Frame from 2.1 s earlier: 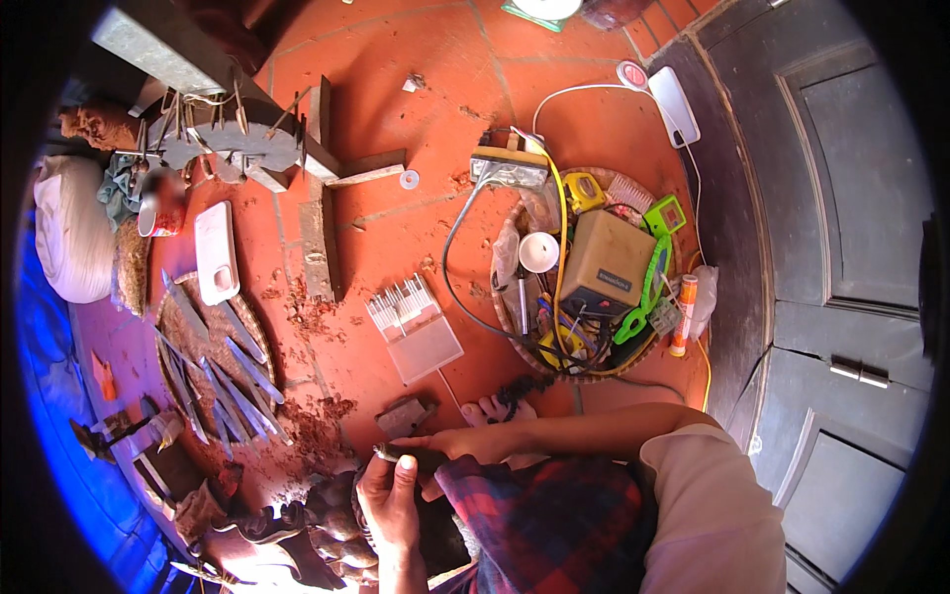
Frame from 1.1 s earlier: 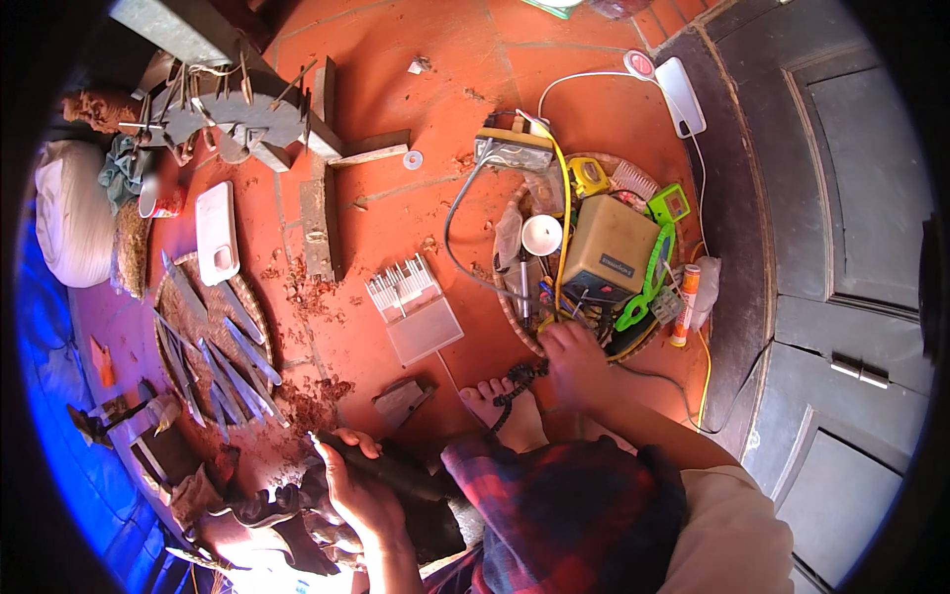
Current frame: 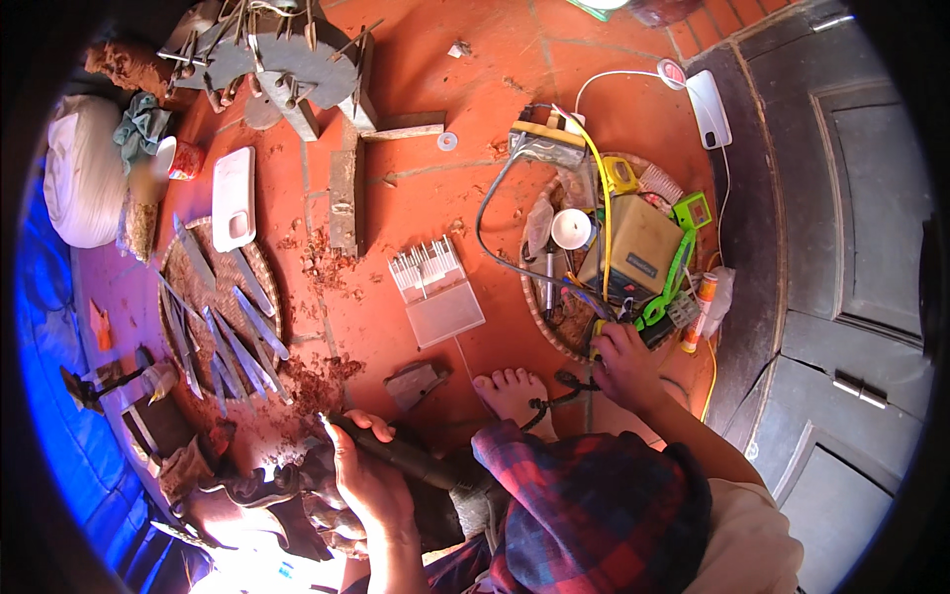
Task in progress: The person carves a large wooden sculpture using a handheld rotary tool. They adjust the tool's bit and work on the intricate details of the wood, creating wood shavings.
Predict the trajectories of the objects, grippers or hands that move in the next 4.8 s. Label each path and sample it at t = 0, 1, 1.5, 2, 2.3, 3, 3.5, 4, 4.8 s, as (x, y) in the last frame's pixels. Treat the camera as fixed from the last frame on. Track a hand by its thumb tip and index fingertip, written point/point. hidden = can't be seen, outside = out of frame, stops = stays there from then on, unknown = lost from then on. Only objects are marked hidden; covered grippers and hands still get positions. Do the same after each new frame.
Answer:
round green-framed mirror: (672, 276) (709, 263) (714, 257) (702, 280) stops
small translucent plastic case: hidden (610, 360) (610, 360) (610, 360) (610, 360) (610, 360) (610, 360) (610, 360) (559, 384)
left hand: (327, 429)/(363, 427) (321, 429)/(353, 424) stops
right hand: (599, 366)/(596, 343) (665, 343)/(684, 318) (695, 327)/(706, 315) (655, 348)/(653, 325) (626, 360)/(633, 323) (622, 375)/(631, 354) (611, 360)/(623, 334) (648, 359)/(656, 341) (562, 397)/(566, 378)

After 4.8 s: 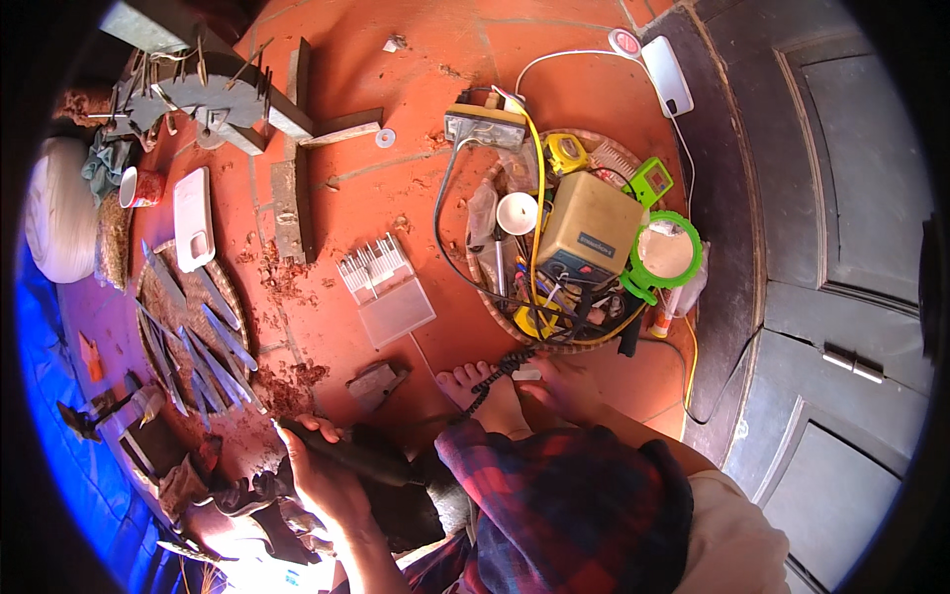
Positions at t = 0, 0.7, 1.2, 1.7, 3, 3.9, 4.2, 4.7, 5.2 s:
small translucent plastic case: (525, 374) hidden hidden (631, 236) (631, 236) hidden hidden hidden hidden
small bluish plastic case: hidden hidden hidden hidden (573, 354) (632, 239) stops
clear plastic bag of small parts: (481, 214) (481, 214) (481, 214) (481, 214) (481, 214) (481, 214) (492, 223) (611, 213) (528, 213)
right hand: (531, 387)/(533, 367) (526, 390)/(531, 376) (614, 278)/(621, 270) (571, 357)/(575, 350) (590, 354)/(595, 355) (520, 237)/(482, 198) (509, 235)/(487, 221) (606, 219)/(614, 191) (538, 216)/(522, 199)

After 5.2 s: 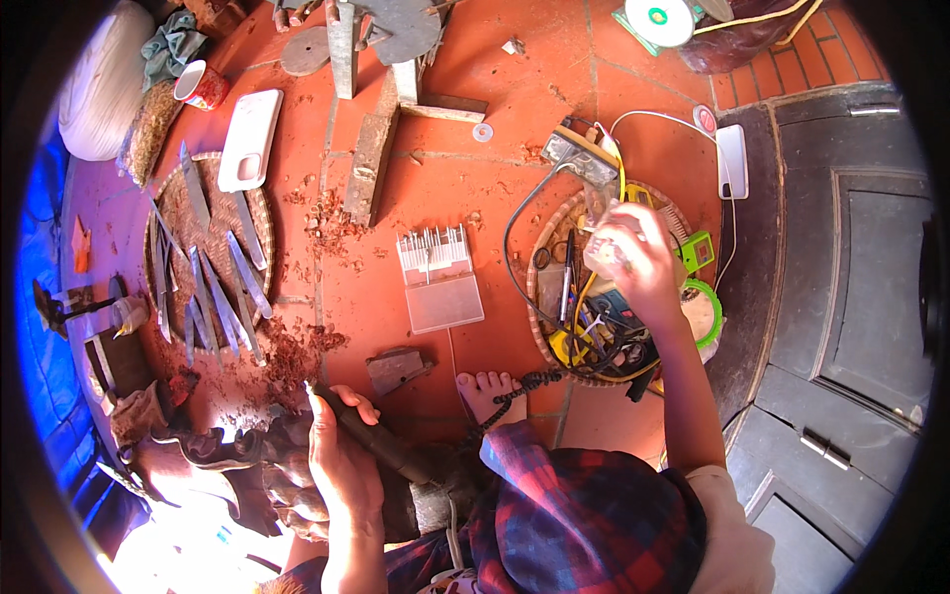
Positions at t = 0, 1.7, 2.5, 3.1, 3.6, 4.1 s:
clear plastic bag of small parts: (609, 249) hidden (567, 281) stops
left hand: (310, 397)/(349, 404) (316, 399)/(352, 403) (322, 400)/(357, 402) (322, 397)/(361, 398) (330, 394)/(365, 395) (329, 393)/(367, 395)
right hand: (611, 254)/(606, 235) (576, 291)/(557, 266) (502, 343)/(512, 340) (489, 354)/(516, 349) (500, 329)/(507, 326) (503, 295)/(506, 287)

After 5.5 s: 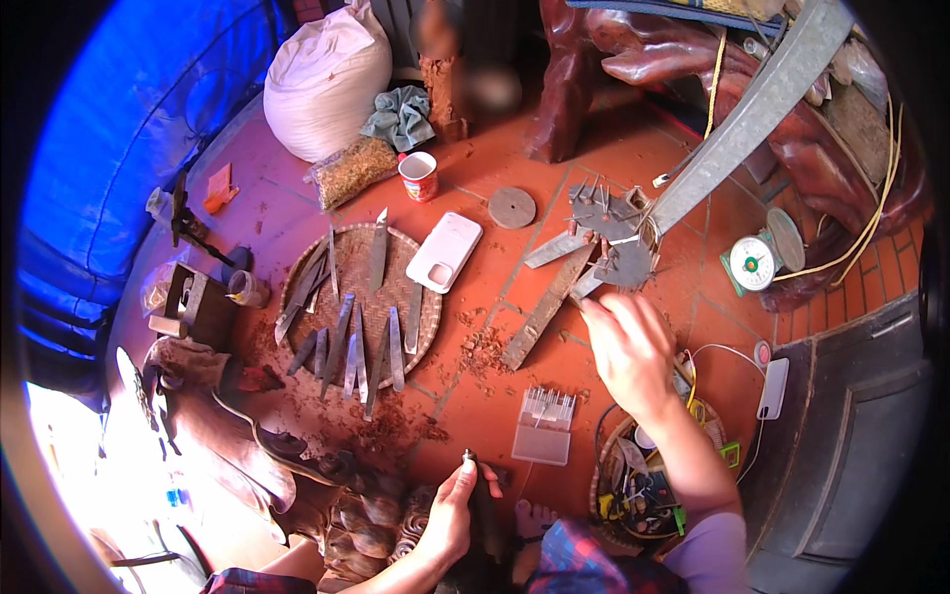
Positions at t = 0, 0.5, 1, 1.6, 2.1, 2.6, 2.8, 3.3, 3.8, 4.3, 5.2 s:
dark handheld rotary tool: (484, 512) (483, 511) (482, 513) (490, 516) (485, 518) (492, 519) (491, 520) (496, 520) (506, 508) (501, 483) (500, 478)
thin metal carving bit: hidden hidden hidden (495, 457) (497, 444) (499, 444) (496, 448) (494, 460) (501, 459) (450, 438) (457, 433)
left hand: (466, 463)/(491, 478) (464, 464)/(490, 475) (461, 463)/(488, 476) (486, 473)/(508, 486) (488, 479)/(506, 488) (493, 479)/(511, 490) (493, 480)/(510, 497) (497, 482)/(515, 495) (502, 481)/(517, 490) (482, 466)/(495, 452) (487, 456)/(495, 466)
right hand: (594, 321)/(595, 309) (546, 239)/(545, 236) (466, 415)/(479, 394) (497, 454)/(483, 450) (494, 450)/(485, 428) (500, 441)/(489, 428) (498, 446)/(487, 431) (498, 456)/(484, 437) (512, 450)/(496, 447) (522, 508)/(501, 512) (502, 502)/(495, 476)

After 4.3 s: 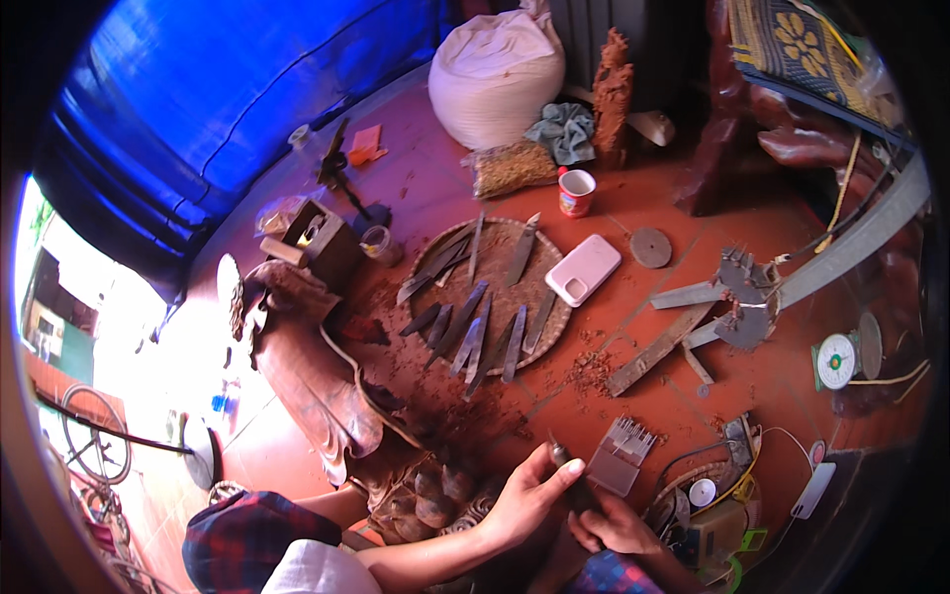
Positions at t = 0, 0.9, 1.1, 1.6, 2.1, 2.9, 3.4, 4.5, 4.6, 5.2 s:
dark handheld rotary tool: (579, 490) (578, 486) (572, 488) (556, 489) (556, 485) (554, 496) (587, 461) hidden hidden (187, 535)
thin metal carving bit: (551, 437) (563, 433) (541, 423) (528, 436) (527, 428) (530, 441) (562, 394) hidden hidden (93, 397)
long dusty brown bar: (658, 350) (658, 350) (658, 350) (658, 350) (656, 343) (681, 331) stops
grey metal stand with bit holder: (747, 301) (747, 301) (747, 301) (747, 301) (747, 301) (752, 272) (763, 271) stops
left hand: (572, 470)/(583, 462) (583, 461)/(582, 473) (562, 455)/(572, 462) (544, 458)/(550, 464) (545, 454)/(547, 460) (546, 467)/(547, 472) (586, 433)/(576, 435) unknown
right hand: (590, 518)/(564, 518) (568, 509)/(570, 485) (586, 484)/(584, 462) (595, 370)/(646, 343) (594, 372)/(649, 341) (641, 386)/(679, 335) (611, 454)/(595, 415) unknown

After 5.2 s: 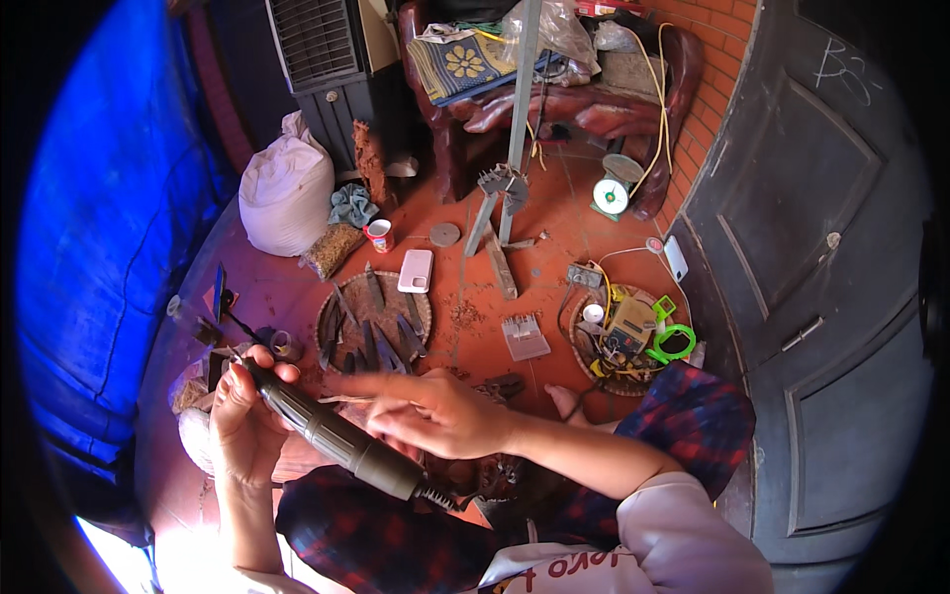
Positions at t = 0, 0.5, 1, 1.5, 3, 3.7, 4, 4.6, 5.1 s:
dark handheld rotary tool: (338, 438) (340, 433) (345, 347) (351, 402) (325, 364) (333, 472) (322, 479) (327, 477) (340, 445)
thin metal carving bit: (230, 352) (246, 365) (279, 368) (301, 417) (315, 397) (289, 446) (279, 449) (282, 447) hidden
left hand: (228, 363)/(262, 353) (239, 390)/(279, 383) (281, 421)/(292, 422) (313, 450)/(314, 445) (326, 438)/(326, 435) (287, 452)/(305, 450) (276, 458)/(290, 452) (280, 455)/(293, 450) (287, 438)/(304, 429)
right hand: (376, 440)/(334, 391) (296, 427)/(265, 381) (304, 370)/(302, 358) (319, 419)/(317, 412) (319, 383)/(318, 374) (407, 372)/(394, 356) (639, 315)/(642, 311) (653, 348)/(664, 336) (432, 340)/(419, 332)

